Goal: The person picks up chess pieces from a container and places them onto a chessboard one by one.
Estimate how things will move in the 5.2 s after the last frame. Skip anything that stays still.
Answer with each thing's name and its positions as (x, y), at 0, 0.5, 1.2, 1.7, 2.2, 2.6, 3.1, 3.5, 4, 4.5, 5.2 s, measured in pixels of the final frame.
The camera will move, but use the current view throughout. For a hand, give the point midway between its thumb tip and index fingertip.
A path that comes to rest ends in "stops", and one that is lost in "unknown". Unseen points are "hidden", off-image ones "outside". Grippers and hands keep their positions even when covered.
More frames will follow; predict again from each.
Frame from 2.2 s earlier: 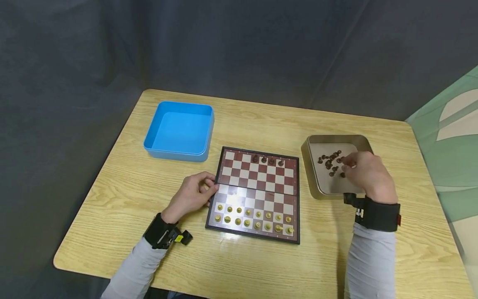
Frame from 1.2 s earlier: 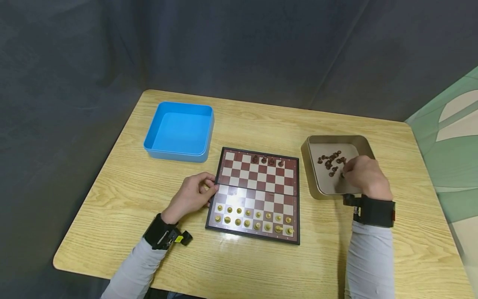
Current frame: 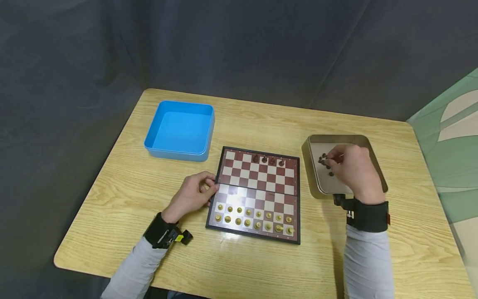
dark brown chess rook: (323, 162) (304, 160) (290, 164) stops
dark brown chess pawn: (331, 174) (331, 174) (331, 174) (331, 174) (331, 174) (331, 174) (331, 174) (331, 174) (331, 172) (331, 168) (320, 161)
right hand: (334, 162) (313, 159) (299, 162) (298, 163) (305, 157) (337, 149) (342, 167) (339, 172) (338, 173) (339, 168) (327, 161)

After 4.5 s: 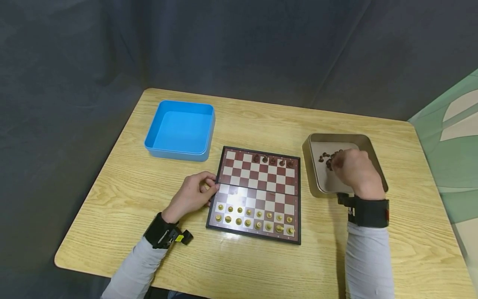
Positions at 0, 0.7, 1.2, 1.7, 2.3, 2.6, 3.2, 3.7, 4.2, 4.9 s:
dark brown chess pawn: (332, 168) (321, 161) (307, 162) (299, 164) (290, 170) stops
right hand: (340, 168) (328, 161) (315, 161) (306, 165) (297, 167) (296, 169) (296, 171) (300, 167) (324, 161) (341, 162)

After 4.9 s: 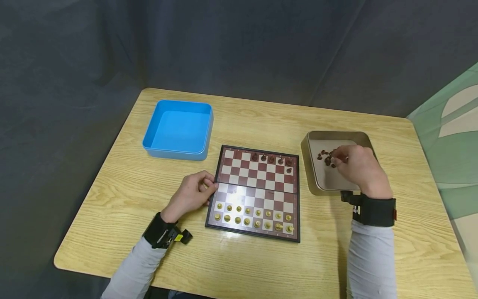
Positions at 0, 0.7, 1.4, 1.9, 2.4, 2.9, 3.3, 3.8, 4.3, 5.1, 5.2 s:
dark brown chess pawn: (334, 165) (334, 165) (334, 165) (332, 166) (333, 161) (325, 156) (318, 159) (313, 160) (309, 159) (296, 160) (294, 160)
right hand: (339, 160) (342, 164) (342, 166) (342, 166) (341, 162) (334, 157) (327, 158) (323, 157) (318, 159) (303, 160) (301, 161)

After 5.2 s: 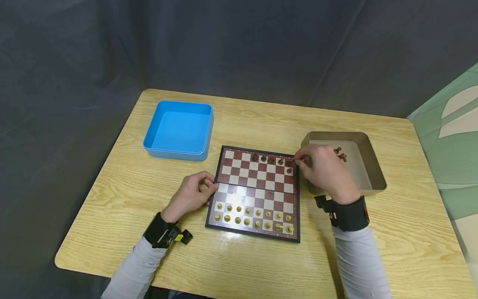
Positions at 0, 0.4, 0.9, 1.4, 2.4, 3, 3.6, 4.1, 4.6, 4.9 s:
dark brown chess pawn: (294, 160) (286, 162) (283, 165) (281, 166) stops
right hand: (301, 161) (294, 163) (291, 164) (290, 165) (288, 167) (288, 167) (289, 166) (299, 161) (317, 155) (327, 156)

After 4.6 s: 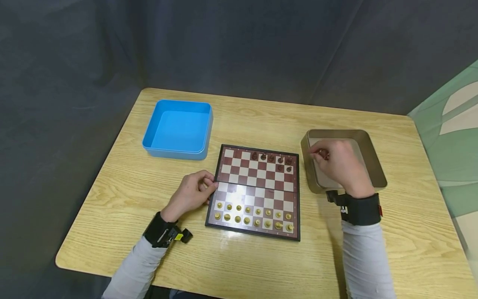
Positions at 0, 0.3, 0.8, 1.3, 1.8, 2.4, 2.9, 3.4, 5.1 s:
dark brown chess pawn: (328, 158) (328, 158) (328, 158) (328, 158) (328, 158) (327, 160) (327, 158) (320, 154) (280, 159)
right hand: (317, 154) (327, 154) (333, 157) (335, 162) (336, 163) (336, 163) (337, 159) (330, 151) (288, 158)

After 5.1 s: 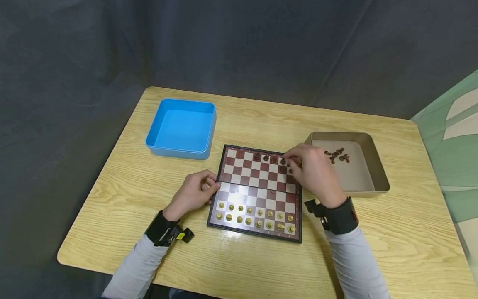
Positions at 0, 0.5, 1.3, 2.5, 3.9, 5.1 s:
dark brown chess pawn: (283, 160) (278, 162) (274, 166) stops
right hand: (291, 160) (286, 161) (280, 165) (279, 167) (322, 153) (339, 160)

